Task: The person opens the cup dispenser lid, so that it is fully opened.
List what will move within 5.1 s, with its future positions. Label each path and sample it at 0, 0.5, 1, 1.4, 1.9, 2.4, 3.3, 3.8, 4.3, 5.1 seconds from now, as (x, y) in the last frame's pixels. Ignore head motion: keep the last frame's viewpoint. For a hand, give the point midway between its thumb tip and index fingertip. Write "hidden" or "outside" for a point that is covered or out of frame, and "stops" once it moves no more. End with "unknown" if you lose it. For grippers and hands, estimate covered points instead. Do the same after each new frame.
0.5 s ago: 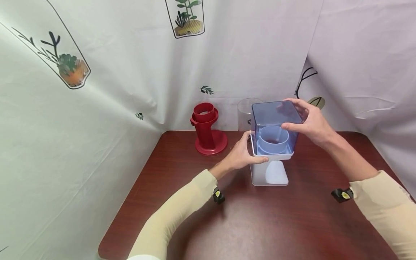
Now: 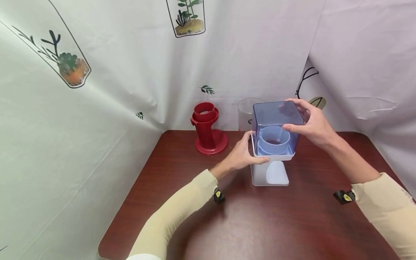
translucent blue dispenser lid: (277, 127) (276, 127) (276, 127) (278, 125) (286, 122) (291, 118) (294, 119) (293, 119) (292, 120) (289, 123)
white cup dispenser base: (271, 157) (271, 156) (271, 156) (271, 156) (272, 156) (271, 157) (264, 157) (258, 157) (252, 157) (242, 156)
left hand: (262, 147) (262, 147) (262, 148) (261, 148) (263, 147) (262, 148) (254, 148) (247, 148) (241, 149) (231, 148)
right hand: (283, 114) (283, 113) (282, 110) (285, 109) (294, 106) (302, 101) (304, 103) (304, 104) (303, 105) (300, 108)

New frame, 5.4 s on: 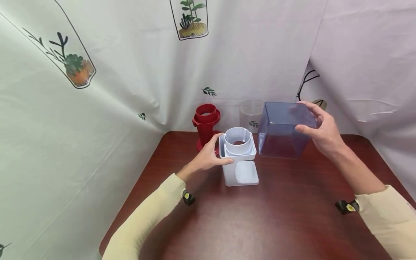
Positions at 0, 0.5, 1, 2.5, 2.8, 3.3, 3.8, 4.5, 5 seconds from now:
translucent blue dispenser lid: (287, 129) (279, 137) (270, 144) (255, 153) (254, 155) stops
white cup dispenser base: (239, 157) (231, 156) (223, 156) (206, 153) (204, 153) (204, 152) stops
left hand: (227, 149) (219, 148) (211, 147) (194, 143) (193, 143) (192, 143) (191, 142) stops
right hand: (296, 115) (287, 124) (277, 134) (261, 147) stops

